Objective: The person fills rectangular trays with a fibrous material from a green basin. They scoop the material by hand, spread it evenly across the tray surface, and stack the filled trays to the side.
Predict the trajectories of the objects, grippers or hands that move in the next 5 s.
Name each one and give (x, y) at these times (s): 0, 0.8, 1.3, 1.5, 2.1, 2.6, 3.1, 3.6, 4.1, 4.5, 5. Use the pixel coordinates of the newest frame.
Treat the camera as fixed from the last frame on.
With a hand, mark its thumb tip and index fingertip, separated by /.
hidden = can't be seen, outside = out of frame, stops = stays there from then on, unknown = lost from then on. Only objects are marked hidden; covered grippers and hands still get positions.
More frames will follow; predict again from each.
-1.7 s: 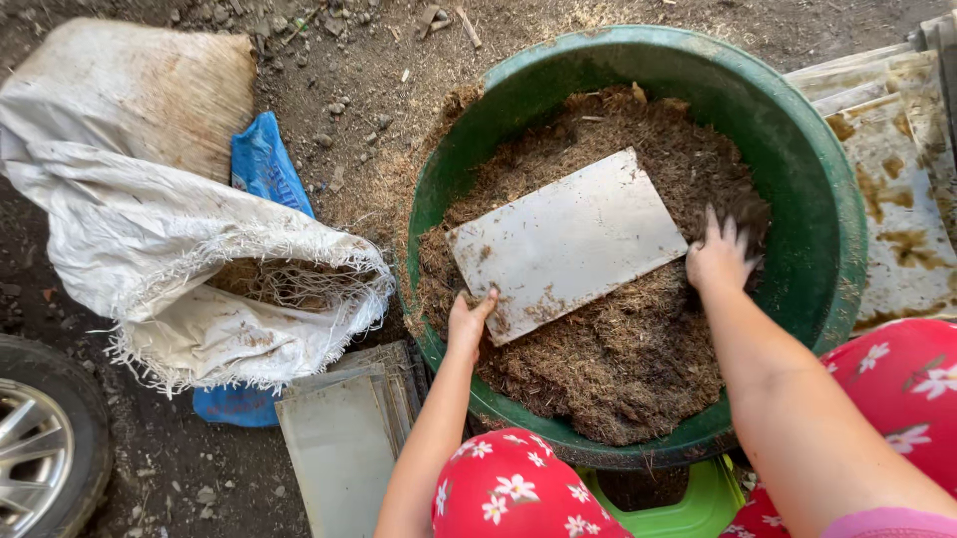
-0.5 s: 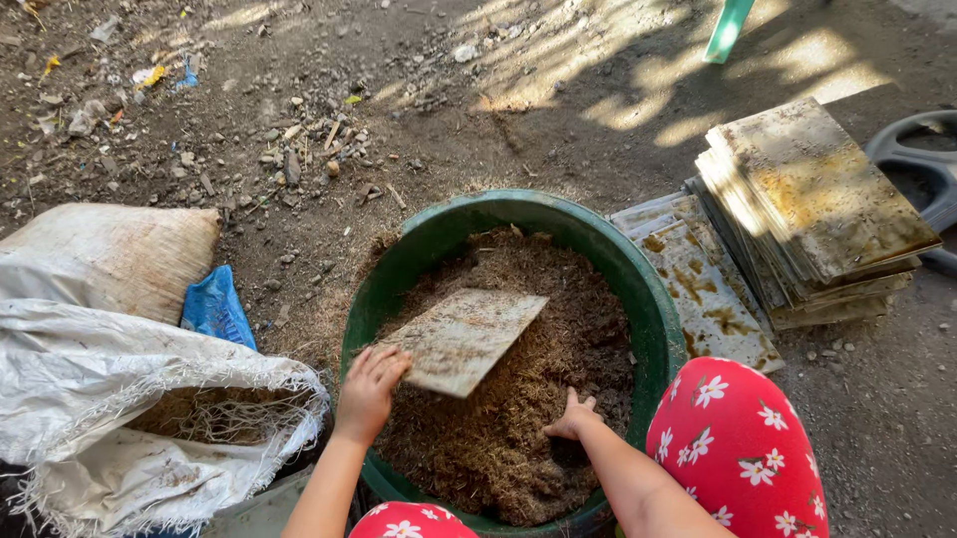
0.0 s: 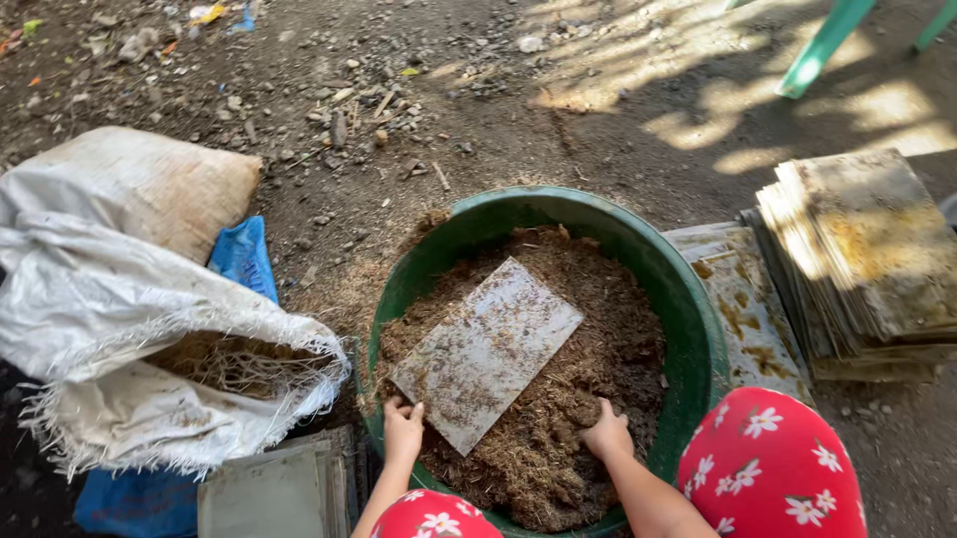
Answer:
pale grey rectangular tray sheet: (486, 353) (515, 366) (522, 392) (520, 389) (519, 392) (520, 385) (520, 383) (536, 372) (519, 338) (521, 333) (532, 334)
left hand: (424, 400)/(399, 393) (450, 421)/(453, 416) (454, 450)/(438, 444) (455, 448)/(441, 440) (446, 454)/(432, 450) (451, 445)/(437, 442) (443, 447)/(428, 444) (450, 436)/(438, 433) (455, 400)/(448, 397) (485, 432)/(484, 416) (491, 437)/(485, 424)
right hand: (581, 433)/(604, 394) (451, 425)/(452, 382) (573, 329)/(596, 313) (558, 349)/(576, 322) (488, 332)/(495, 302) (523, 356)/(545, 326) (566, 373)/(587, 348) (627, 392)/(641, 380) (577, 435)/(606, 402) (492, 422)/(478, 386) (407, 367)/(396, 345)

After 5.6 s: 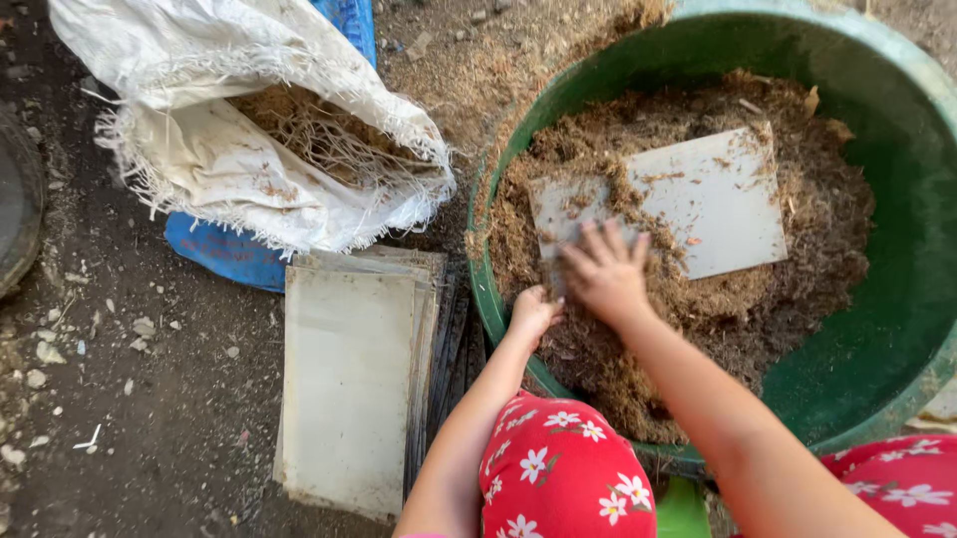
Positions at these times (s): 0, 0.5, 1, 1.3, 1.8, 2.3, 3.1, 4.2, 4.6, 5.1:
pale grey rectangular tray sheet: (661, 211) (653, 212) (650, 214) (642, 223) (634, 222) (641, 218) (617, 221) (614, 188) (610, 46) (572, 186)
left hand: (566, 298)/(565, 282) (558, 288)/(554, 287) (551, 285)/(558, 286) (547, 302)/(552, 298) (544, 303)/(548, 302) (543, 302)/(545, 302) (531, 305)/(514, 298) (515, 184)/(509, 167) outside (531, 121)/(526, 97)
right hand: (567, 282)/(565, 252) (595, 256)/(623, 221) (531, 245)/(516, 217) (586, 191)/(584, 157) (700, 223)/(725, 200) (593, 163)/(586, 118) (657, 246)/(657, 219) (755, 231)/(764, 205) (801, 194)/(810, 153) (780, 193)/(785, 155)

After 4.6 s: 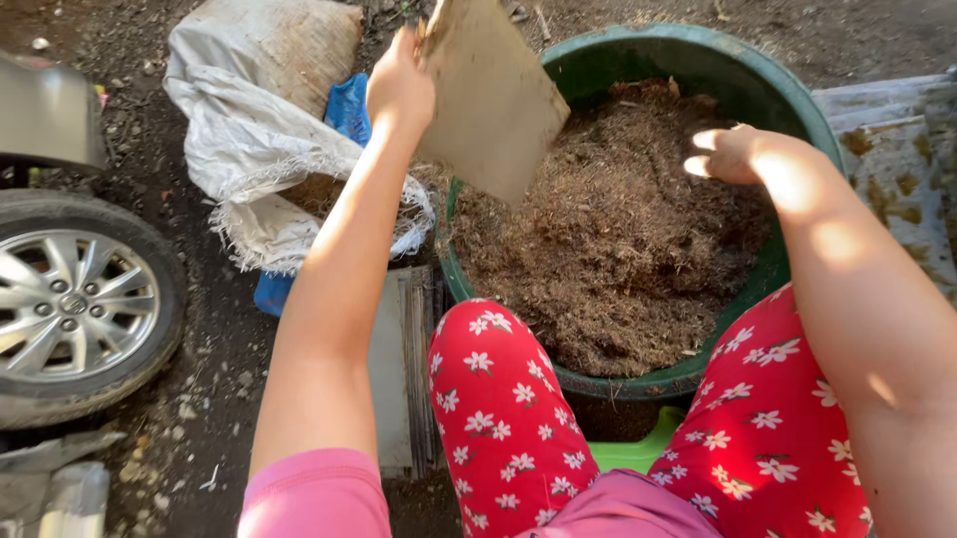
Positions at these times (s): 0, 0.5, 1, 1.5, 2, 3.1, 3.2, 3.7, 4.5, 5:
pale grey rectangular tray sheet: (486, 97) (514, 199) (555, 217) (544, 213) (510, 139) (365, 357) (374, 358) (360, 364) stops
rectangular tray sheet with brown stains: (902, 194) (902, 194) (902, 194) (902, 194) (902, 194) (902, 194) (902, 194) (902, 194) (895, 240) outside
left hand: (412, 70)/(413, 45) (467, 160)/(463, 146) (527, 214)/(529, 209) (564, 280)/(576, 237) (450, 144)/(456, 128) (337, 437)/(358, 439) (341, 432)/(356, 435) (312, 351)/(272, 352) (500, 195)/(476, 143) (533, 192)/(509, 143)
right hand: (685, 156)/(691, 126) (671, 160)/(675, 134) (672, 161)/(679, 134) (657, 167)/(660, 137) (659, 162)/(662, 131) (672, 167)/(675, 134) (677, 168)/(681, 135) outside (914, 312)/(890, 306) outside

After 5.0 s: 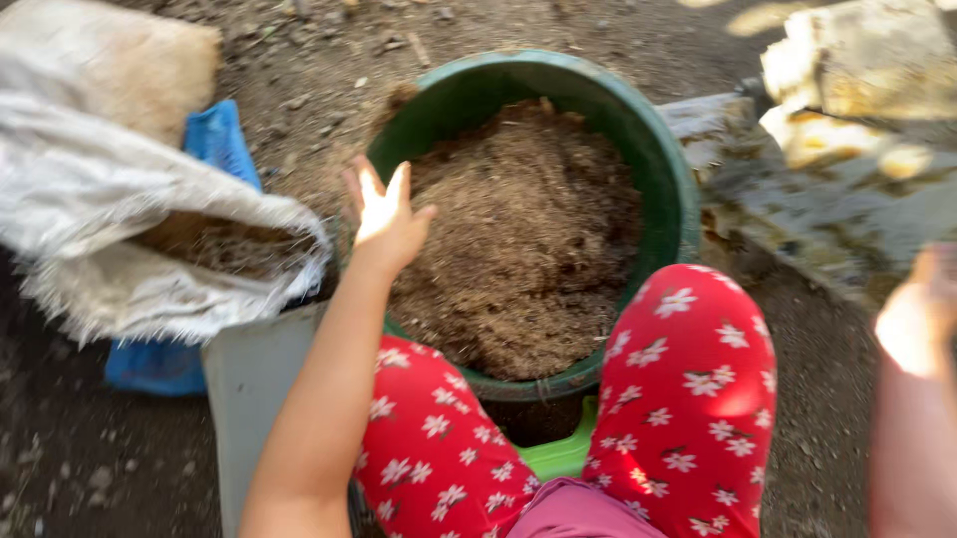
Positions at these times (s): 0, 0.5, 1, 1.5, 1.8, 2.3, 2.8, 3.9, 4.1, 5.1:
rectangular tray sheet with brown stains: (830, 209) (631, 219) (484, 226) (502, 237) (502, 235) (499, 230) (498, 228) (508, 243) stops
left hand: (433, 213)/(402, 167) (395, 218)/(358, 184) (399, 271)/(381, 253) (430, 300)/(423, 291) (440, 298)/(433, 290) (440, 289)/(435, 281) (439, 287)/(436, 276) (448, 328)/(425, 320) (449, 327)/(425, 322) (449, 318)/(419, 314)

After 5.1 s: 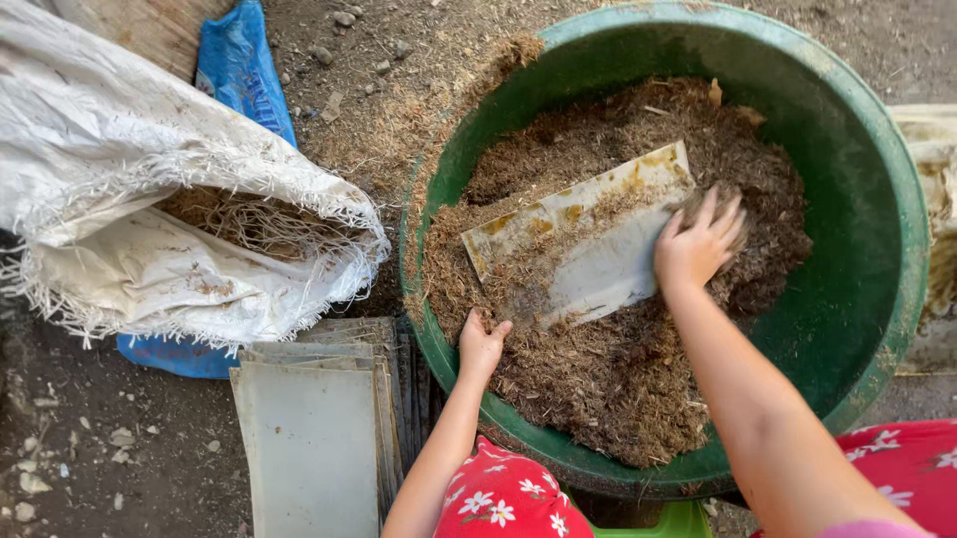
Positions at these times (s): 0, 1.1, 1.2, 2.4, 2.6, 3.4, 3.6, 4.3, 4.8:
rectangular tray sheet with brown stains: (588, 239) (585, 241) (591, 237) (608, 238) (608, 234) (617, 235) stops
left hand: (511, 320)/(473, 303) (513, 317)/(476, 299) (512, 319)/(475, 303) (518, 313)/(487, 296) (523, 305)/(501, 291) (533, 323)/(522, 315) (531, 321)/(511, 311) stops
right hand: (675, 212)/(710, 185) (662, 159)/(711, 134) (591, 182)/(631, 154) (742, 265)/(747, 215) (749, 268)/(770, 242) (530, 314)/(517, 291) (507, 282)/(492, 262) (539, 327)/(516, 307) (482, 234)/(474, 197)

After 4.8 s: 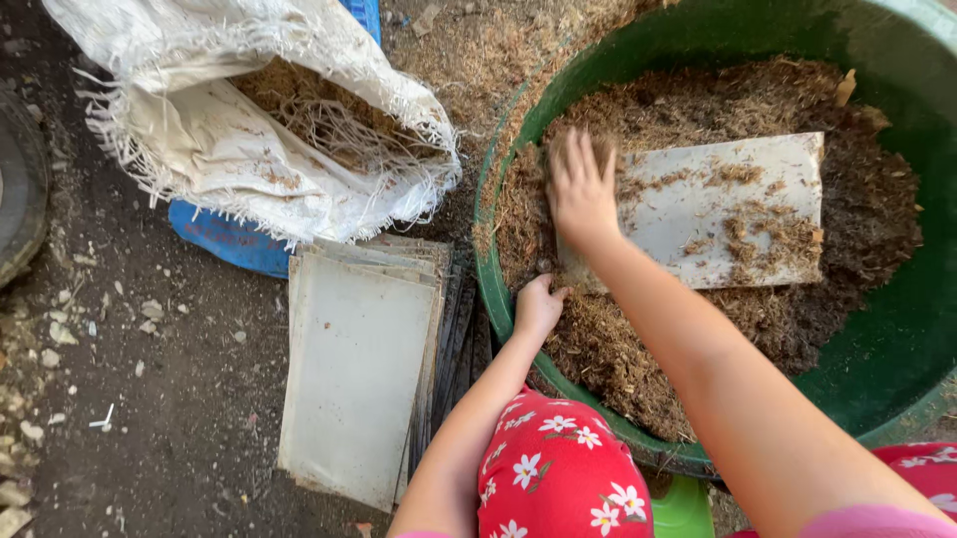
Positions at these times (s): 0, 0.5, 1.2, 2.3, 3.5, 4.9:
rectangular tray sheet with brown stains: (688, 214) (687, 216) (684, 212) (671, 213) (665, 210) (657, 219)
left hand: (566, 288)/(555, 275) (567, 288)/(551, 277) (564, 286)/(558, 280) (504, 247)/(546, 276) (554, 285)/(540, 278) (551, 258)/(535, 246)
right hand: (553, 187)/(555, 146) (568, 171)/(572, 128) (540, 239)/(544, 199) (577, 289)/(586, 251) (608, 254)/(611, 231) (749, 282)/(786, 274)

